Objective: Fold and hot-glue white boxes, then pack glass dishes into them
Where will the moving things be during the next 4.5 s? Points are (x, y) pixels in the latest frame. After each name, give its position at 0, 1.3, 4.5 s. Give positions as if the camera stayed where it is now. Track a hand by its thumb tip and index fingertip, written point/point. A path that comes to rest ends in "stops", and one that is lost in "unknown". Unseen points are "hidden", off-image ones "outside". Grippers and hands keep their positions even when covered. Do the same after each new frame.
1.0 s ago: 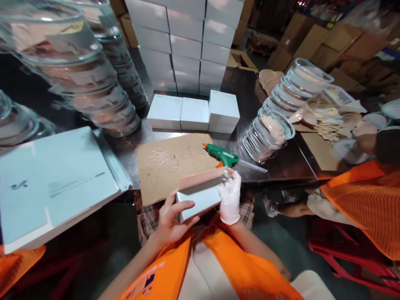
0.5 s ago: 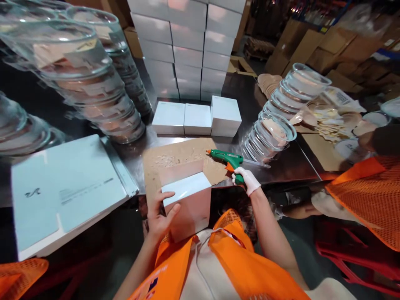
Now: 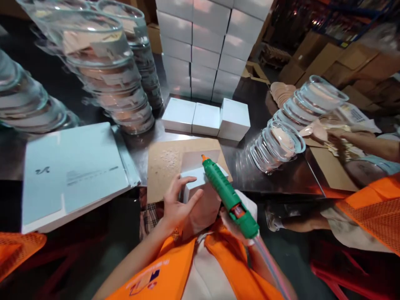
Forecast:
green hot glue gun: (230, 198) (232, 166) (239, 169)
white cardboard box: (199, 196) (198, 199) (200, 173)
lidded glass dish: (284, 139) (284, 139) (200, 175)
left hand: (198, 190)/(194, 182) (187, 194)/(182, 186) (191, 193)/(178, 172)
right hand: (222, 208)/(223, 202) (234, 166)/(235, 175) (248, 176)/(245, 157)

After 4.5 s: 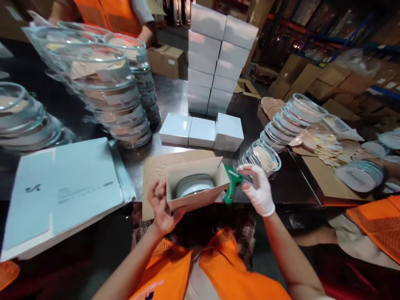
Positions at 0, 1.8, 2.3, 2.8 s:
green hot glue gun: (233, 179) (212, 205) (217, 186) (221, 170)
white cardboard box: (195, 183) (195, 202) (190, 209) (197, 209)
left hand: (186, 205)/(173, 183) (194, 203)/(190, 194) (182, 205)/(174, 196) (187, 206)/(179, 195)
right hand: (241, 186)/(238, 167) (206, 214)/(214, 219) unknown

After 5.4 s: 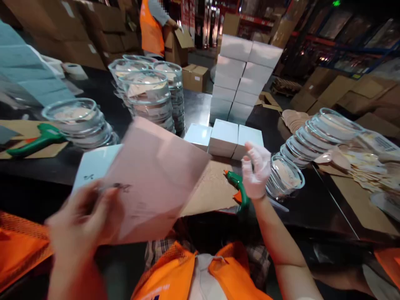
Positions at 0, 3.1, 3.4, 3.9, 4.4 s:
green hot glue gun: (238, 183) (239, 224) (228, 216) (250, 193) (230, 176)
white cardboard box: (153, 183) (214, 211) (211, 212) (206, 214) (214, 220)
left hand: (119, 190)/(107, 179) (210, 212)/(207, 202) (210, 215)/(206, 205) (197, 214)/(191, 205) (202, 218)/(197, 208)
right hand: (243, 154)/(241, 143) (226, 230)/(230, 227) (223, 224)/(226, 226) (241, 202)/(236, 201) (236, 193)/(235, 188)

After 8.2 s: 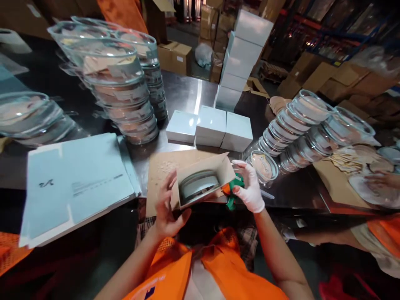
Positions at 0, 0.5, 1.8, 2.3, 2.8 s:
green hot glue gun: (234, 185) (234, 185) (220, 211) (224, 190) (227, 177)
white cardboard box: (207, 183) (197, 180) (202, 204) (198, 207) (192, 209)
right hand: (236, 187)/(236, 164) (226, 174)/(228, 167) (212, 220)/(218, 223) unknown

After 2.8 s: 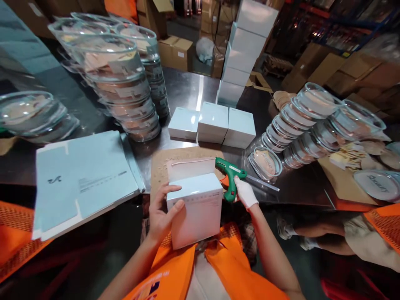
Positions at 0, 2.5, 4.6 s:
white cardboard box: (195, 204) (185, 117) (181, 117)
left hand: (181, 198)/(177, 191) (176, 106)/(176, 112) unknown

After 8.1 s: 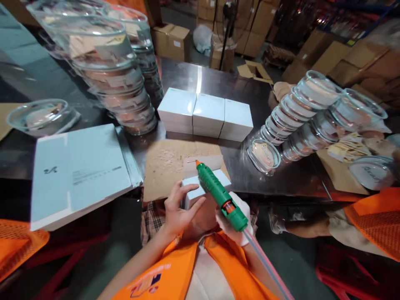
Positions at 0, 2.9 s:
green hot glue gun: (221, 197) (234, 175)
white cardboard box: (201, 192) (192, 175)
lidded glass dish: (264, 155) (276, 141)
left hand: (200, 196)/(196, 189) (195, 198)/(164, 164)
right hand: (217, 207)/(222, 207) (263, 145)/(290, 125)

